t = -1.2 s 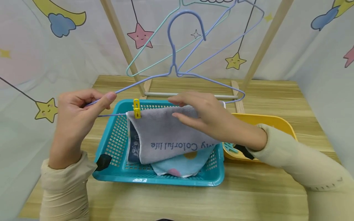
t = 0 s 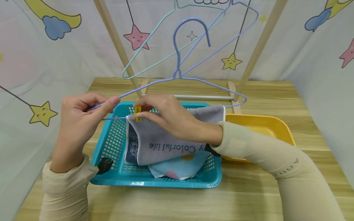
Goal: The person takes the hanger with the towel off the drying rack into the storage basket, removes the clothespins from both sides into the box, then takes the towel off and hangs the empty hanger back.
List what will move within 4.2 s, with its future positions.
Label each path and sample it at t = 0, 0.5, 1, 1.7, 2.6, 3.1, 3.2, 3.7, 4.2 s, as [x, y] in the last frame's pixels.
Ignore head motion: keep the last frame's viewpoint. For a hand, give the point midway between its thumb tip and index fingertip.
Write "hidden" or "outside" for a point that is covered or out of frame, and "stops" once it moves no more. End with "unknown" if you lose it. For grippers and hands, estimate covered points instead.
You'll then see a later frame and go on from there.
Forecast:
blue wire hanger: [178, 72] [176, 71] [169, 68] [165, 65] [167, 67] [166, 67] [167, 67] [165, 70] [164, 70]
gray lettered towel: [173, 139] [171, 136] [173, 134] [171, 132] [173, 132] [172, 132] stops
yellow clothespin: [138, 114] [141, 109] [187, 110] [240, 123] [231, 149] stops
left hand: [112, 106] [112, 105] [108, 104] [104, 103] [108, 103] [107, 104] stops
right hand: [134, 112] [141, 108] [185, 111] [239, 120] [217, 119] [175, 111] [171, 111] [170, 111] [165, 113]

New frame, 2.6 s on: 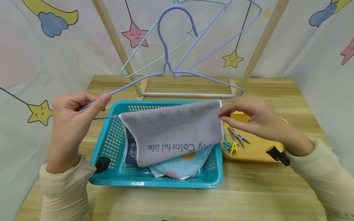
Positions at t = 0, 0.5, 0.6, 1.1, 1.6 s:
right hand: [219, 119] [175, 112] [172, 111] [170, 111] [165, 113]

